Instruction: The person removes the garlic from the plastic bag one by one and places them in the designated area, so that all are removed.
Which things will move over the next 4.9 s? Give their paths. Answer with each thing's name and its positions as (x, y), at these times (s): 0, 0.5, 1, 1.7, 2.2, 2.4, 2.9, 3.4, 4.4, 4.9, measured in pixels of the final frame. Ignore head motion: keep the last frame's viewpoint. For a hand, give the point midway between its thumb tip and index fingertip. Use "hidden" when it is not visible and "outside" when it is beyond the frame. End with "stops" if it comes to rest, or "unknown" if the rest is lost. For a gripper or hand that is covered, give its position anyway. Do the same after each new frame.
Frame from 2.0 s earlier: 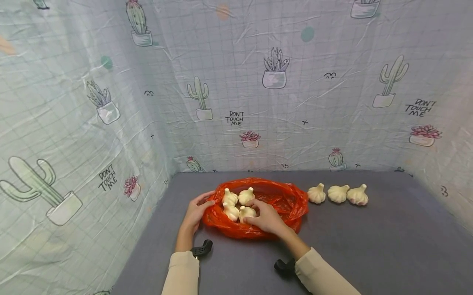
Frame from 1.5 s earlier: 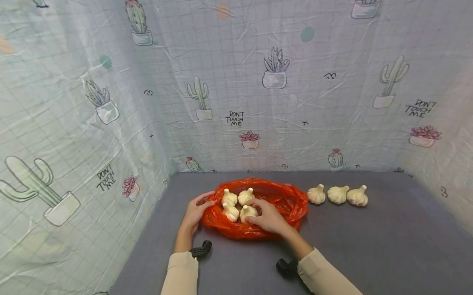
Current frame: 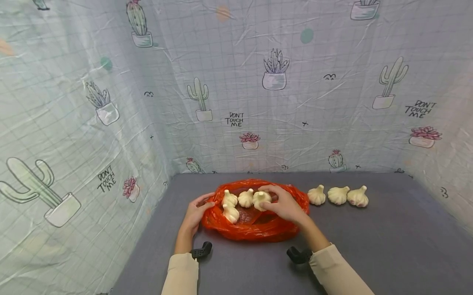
white garlic bulb: (262, 201) (269, 195) (275, 193) (298, 195) (312, 196) (316, 196) (318, 199) (321, 204) (320, 208) (321, 208)
right hand: (258, 198) (265, 191) (272, 189) (296, 191) (311, 192) (313, 191) (317, 194) (319, 199) (318, 205) (319, 205)

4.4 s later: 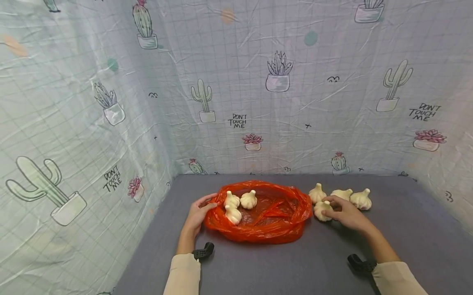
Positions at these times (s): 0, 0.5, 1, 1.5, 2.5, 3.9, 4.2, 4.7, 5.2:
white garlic bulb: (248, 200) (248, 200) (248, 200) (248, 200) (248, 200) (250, 201) (252, 202) (258, 204) (265, 207)
right hand: (321, 207) (322, 207) (327, 199) (305, 198) (250, 200) (247, 202) (250, 203) (255, 205) (263, 208)

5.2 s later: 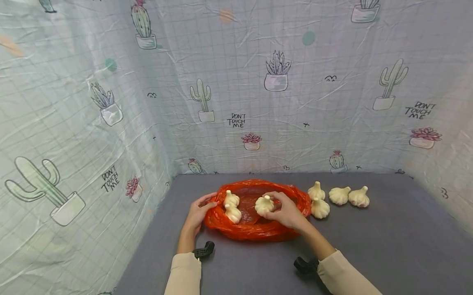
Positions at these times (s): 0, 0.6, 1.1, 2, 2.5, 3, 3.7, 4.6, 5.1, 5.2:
white garlic bulb: (265, 206) (276, 208) (287, 205) (311, 195) (321, 192) (332, 191) (336, 197) (340, 204) stops
right hand: (263, 207) (274, 209) (286, 205) (310, 195) (321, 191) (330, 190) (336, 198) (338, 203) (343, 206) (343, 206)

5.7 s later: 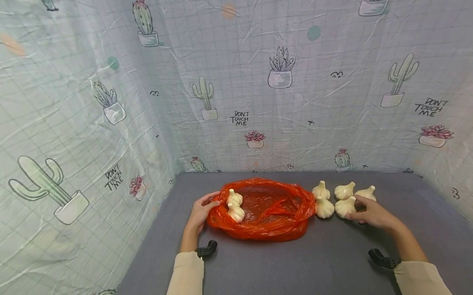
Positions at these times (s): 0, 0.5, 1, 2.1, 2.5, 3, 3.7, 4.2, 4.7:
white garlic bulb: (236, 213) (236, 213) (236, 213) (236, 213) (236, 213) (236, 213) (237, 213) (240, 212) (246, 208)
right hand: (348, 208) (347, 208) (352, 196) (263, 202) (242, 207) (233, 213) (234, 215) (238, 212) (244, 208)

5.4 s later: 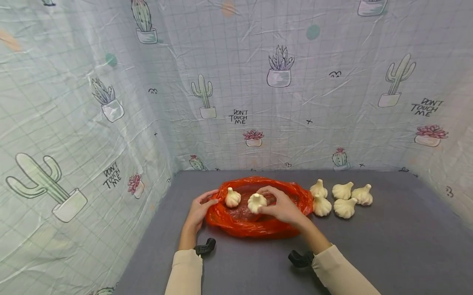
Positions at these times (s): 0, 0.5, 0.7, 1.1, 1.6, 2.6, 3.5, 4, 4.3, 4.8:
white garlic bulb: (256, 203) (271, 203) (279, 202) (288, 203) (304, 199) (340, 184) (360, 186) (365, 193) (366, 196) (365, 203)
right hand: (255, 202) (271, 203) (279, 202) (289, 202) (304, 197) (341, 182) (361, 183) (368, 191) (369, 195) (369, 200)

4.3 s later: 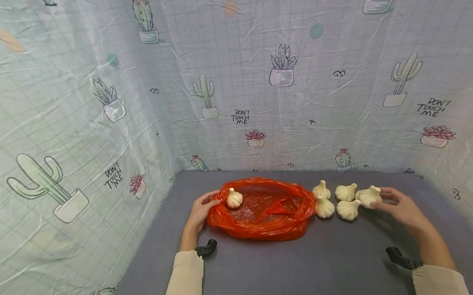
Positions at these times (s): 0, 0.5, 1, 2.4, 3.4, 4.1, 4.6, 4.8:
white garlic bulb: (370, 198) (369, 205) (368, 208) (371, 211) stops
right hand: (373, 196) (374, 202) (374, 205) (372, 197) (295, 206) (244, 204) (235, 200) (234, 199)

